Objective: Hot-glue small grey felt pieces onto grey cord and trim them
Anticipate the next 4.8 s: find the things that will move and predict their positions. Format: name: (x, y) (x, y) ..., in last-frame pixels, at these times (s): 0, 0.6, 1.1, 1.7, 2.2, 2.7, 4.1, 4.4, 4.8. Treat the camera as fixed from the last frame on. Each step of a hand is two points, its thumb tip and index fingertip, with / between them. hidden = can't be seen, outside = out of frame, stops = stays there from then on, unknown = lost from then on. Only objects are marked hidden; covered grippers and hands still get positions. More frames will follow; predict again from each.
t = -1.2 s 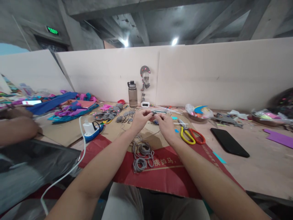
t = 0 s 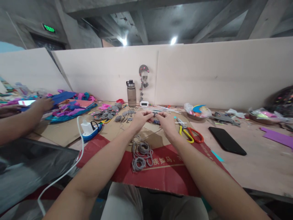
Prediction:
small grey felt piece: (154, 114) (153, 117) (154, 119) (154, 115) (151, 112) (125, 99) (140, 106) stops
blue hot glue gun: (156, 121) (156, 121) (156, 121) (156, 121) (156, 121) hidden hidden (156, 109) (156, 109)
grey cord: (137, 140) (135, 139) (133, 139) (134, 140) (133, 139) (128, 137) (130, 139) stops
left hand: (154, 115)/(154, 116) (153, 118)/(152, 120) (153, 120)/(154, 118) (154, 117)/(152, 117) (151, 114)/(149, 115) (128, 100)/(127, 101) (143, 108)/(141, 109) stops
right hand: (156, 115)/(156, 116) (155, 118)/(156, 119) (156, 120)/(156, 121) (156, 116)/(156, 118) (155, 116)/(155, 115) (151, 121)/(149, 125) unknown

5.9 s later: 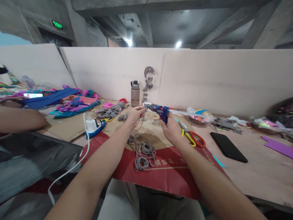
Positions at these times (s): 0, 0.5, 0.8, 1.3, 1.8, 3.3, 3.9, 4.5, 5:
small grey felt piece: (146, 107) (144, 107) (149, 108) (155, 113) (158, 115) stops
blue hot glue gun: (162, 111) (165, 113) (160, 122) stops
grey cord: (133, 139) (133, 140) (135, 139) (139, 142) stops
left hand: (149, 109)/(145, 111) (146, 109)/(144, 109) (151, 112)/(149, 112) (154, 116)/(154, 115) (158, 117)/(156, 118) (160, 117)/(158, 118) (158, 116)/(157, 117) (158, 117)/(158, 117) (159, 119)/(159, 118)
right hand: (162, 120)/(162, 112) (163, 121)/(164, 119) (161, 125)/(163, 126) (155, 118)/(160, 116) (161, 116)/(160, 117) (161, 116)/(160, 119) (160, 116)/(159, 119) (160, 116)/(160, 120) (161, 117)/(162, 121)

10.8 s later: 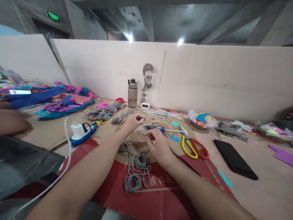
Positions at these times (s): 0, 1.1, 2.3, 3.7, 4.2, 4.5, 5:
small grey felt piece: (143, 119) (145, 119) (145, 119) (146, 121) (154, 125) (158, 127) (158, 127)
grey cord: (126, 147) (128, 147) (128, 148) (127, 148) (131, 149) stops
left hand: (143, 120)/(143, 122) (146, 120)/(145, 122) (146, 119)/(144, 122) (147, 121)/(146, 123) (154, 124)/(152, 126) (160, 128)/(157, 131) (159, 129)/(157, 130)
right hand: (150, 139)/(147, 137) (148, 144)/(143, 147) (151, 144)/(145, 143) (157, 138)/(150, 139) (157, 131)/(157, 126) (159, 129)/(159, 131) (161, 129)/(159, 132)

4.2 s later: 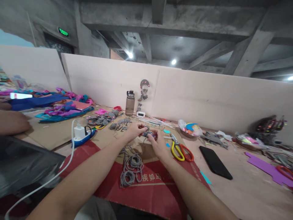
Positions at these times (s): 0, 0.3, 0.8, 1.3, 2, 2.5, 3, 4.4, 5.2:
small grey felt piece: (148, 130) (151, 131) (151, 131) (141, 123) stops
scissors with yellow and red handles: (179, 149) (179, 149) (179, 149) (179, 149) (177, 151) (182, 149) (158, 138) (161, 145) (161, 145)
grey cord: (127, 150) (128, 152) (128, 151) (124, 150) (123, 151) stops
left hand: (148, 129)/(146, 131) (152, 132)/(150, 135) (152, 133)/(151, 134) (142, 124)/(140, 126) (141, 126)/(141, 126) (142, 125)/(141, 126) (142, 123)/(140, 124) stops
right hand: (150, 135)/(151, 131) (152, 133)/(152, 136) (153, 133)/(152, 136) (165, 130)/(163, 130) (178, 150)/(182, 149) (181, 150)/(180, 139) (155, 136)/(153, 132) (155, 142)/(154, 144) (155, 142)/(153, 145)

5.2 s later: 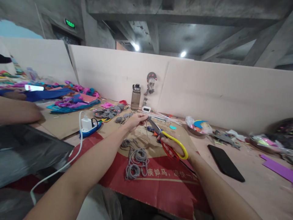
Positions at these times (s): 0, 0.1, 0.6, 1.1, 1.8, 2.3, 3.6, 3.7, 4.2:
small grey felt piece: (149, 117) (149, 117) (147, 117) (140, 108) (147, 115) stops
blue hot glue gun: (154, 131) (154, 131) (154, 131) (154, 131) (156, 131) (166, 120) (161, 120) stops
scissors with yellow and red handles: (168, 141) (168, 141) (166, 142) (156, 154) stops
left hand: (149, 117)/(148, 120) (149, 117)/(149, 120) (148, 116)/(147, 118) (140, 108)/(138, 108) (147, 116)/(146, 116) stops
right hand: (162, 138)/(159, 140) (162, 138)/(159, 140) (160, 142)/(157, 141) (158, 155)/(154, 146) (157, 137)/(159, 139) (165, 128)/(165, 128) (161, 127)/(161, 122) stops

